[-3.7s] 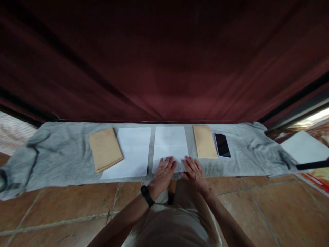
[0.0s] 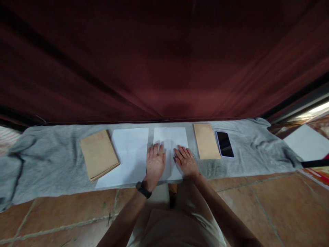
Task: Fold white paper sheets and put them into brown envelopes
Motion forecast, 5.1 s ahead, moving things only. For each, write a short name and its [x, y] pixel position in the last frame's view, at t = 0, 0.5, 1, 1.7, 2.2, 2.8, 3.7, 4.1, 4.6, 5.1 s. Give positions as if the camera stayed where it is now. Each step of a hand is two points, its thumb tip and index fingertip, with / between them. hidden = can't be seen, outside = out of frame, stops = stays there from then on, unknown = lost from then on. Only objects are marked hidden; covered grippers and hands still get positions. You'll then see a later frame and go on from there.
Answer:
white paper sheet: [171, 152] [171, 152] [171, 153] [170, 152] [171, 153] [172, 148] [171, 144] [171, 142] stops
left hand: [164, 155]/[164, 146] [170, 173]/[167, 159] [162, 181]/[165, 169] [160, 177]/[166, 174] [157, 177]/[166, 170] [159, 159]/[158, 158] [158, 149]/[156, 150] [158, 146]/[156, 146] [158, 142]/[155, 143] [158, 139]/[155, 139]
right hand: [177, 159]/[174, 150] [185, 167]/[182, 157] [189, 180]/[184, 167] [190, 175]/[184, 166] [191, 175]/[183, 171] [188, 159]/[186, 159] [188, 150]/[189, 152] [187, 147]/[189, 150] [186, 144]/[188, 146] [185, 140]/[188, 142]

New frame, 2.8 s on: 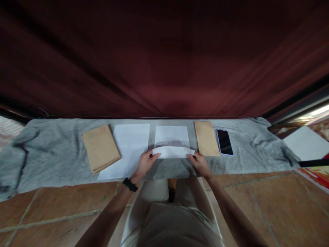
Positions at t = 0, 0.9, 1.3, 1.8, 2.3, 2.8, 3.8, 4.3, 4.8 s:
white paper sheet: [172, 143] [172, 140] [172, 139] stops
left hand: [159, 154]/[159, 153] [159, 144]/[156, 146] [159, 141]/[156, 142] [159, 138]/[156, 138] [159, 135]/[156, 135] [159, 132]/[156, 133] [160, 131]/[157, 132] [174, 139]/[174, 132] [171, 141]/[169, 133]
right hand: [188, 155]/[186, 155] [188, 147]/[189, 149] [187, 144]/[189, 146] [186, 140]/[189, 142] [186, 137]/[188, 139] [186, 135]/[189, 137] [172, 142]/[174, 134] stops

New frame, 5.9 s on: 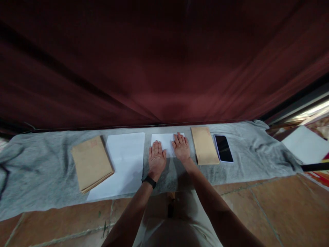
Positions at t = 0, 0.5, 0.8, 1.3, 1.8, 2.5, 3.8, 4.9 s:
white paper sheet: [168, 145] [169, 144] [168, 145] [169, 145] [169, 145] [169, 145] [166, 146] [168, 155]
left hand: [164, 151]/[160, 143] [171, 142]/[168, 135] [162, 144]/[157, 136] [161, 145]/[155, 137] [161, 145]/[155, 137] [164, 155]/[162, 146] [160, 139]/[158, 138] [169, 162]/[168, 154]
right hand: [173, 142]/[175, 135] [174, 143]/[175, 135] [174, 143]/[177, 135] [167, 147]/[168, 139] [176, 148]/[180, 140] [177, 148]/[180, 140] [180, 146]/[181, 139] [172, 167]/[171, 156]

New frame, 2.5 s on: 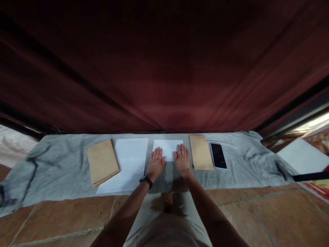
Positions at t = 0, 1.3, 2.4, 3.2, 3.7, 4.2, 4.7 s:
white paper sheet: [169, 150] [166, 151] [168, 159] stops
left hand: [164, 158]/[162, 150] [161, 144]/[159, 143] [168, 164]/[167, 157] [167, 155]/[163, 147] [167, 160]/[164, 151] [169, 178]/[170, 167] [166, 180]/[166, 168]
right hand: [176, 153]/[179, 146] [178, 152]/[180, 145] [170, 169]/[170, 160] [171, 165]/[173, 157] [172, 156]/[173, 149] [172, 156]/[173, 149] [169, 175]/[168, 166]

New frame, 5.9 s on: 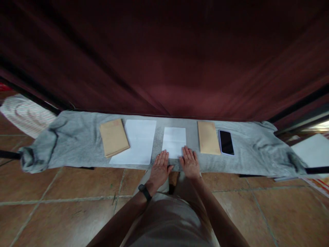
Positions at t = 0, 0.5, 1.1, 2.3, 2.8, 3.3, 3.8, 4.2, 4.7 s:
white paper sheet: [174, 142] [174, 142] [175, 142] [187, 147] [181, 144] [176, 146] stops
left hand: [171, 166]/[169, 154] [175, 166]/[175, 154] [166, 154]/[165, 148] [171, 146]/[167, 143] [173, 144]/[171, 135] [167, 145]/[168, 140] [183, 157]/[184, 146] [179, 149]/[179, 140] [172, 146]/[172, 137]
right hand: [181, 158]/[183, 148] [178, 161]/[177, 152] [177, 162]/[176, 152] [186, 153]/[186, 153] [179, 157]/[178, 160] [182, 158]/[178, 159] [180, 158]/[178, 148] [178, 157]/[177, 148] [179, 152]/[178, 145]

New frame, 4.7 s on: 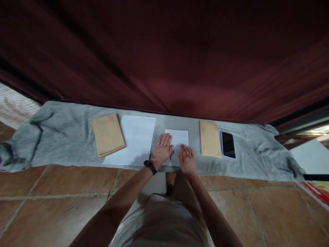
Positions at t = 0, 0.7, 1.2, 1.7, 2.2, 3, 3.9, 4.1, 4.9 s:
left hand: [172, 147]/[172, 137] [171, 149]/[177, 141] [180, 159]/[179, 148] [173, 172]/[176, 160] [175, 163]/[175, 151] [168, 156]/[166, 145] [169, 135]/[167, 134] [173, 134]/[170, 135] [171, 146]/[173, 145]
right hand: [180, 154]/[179, 146] [177, 142]/[178, 135] [179, 142]/[180, 134] [179, 141]/[181, 133] [178, 150]/[178, 141] [185, 162]/[187, 152] [183, 164]/[182, 155] [184, 164]/[184, 154] [193, 158]/[195, 148]

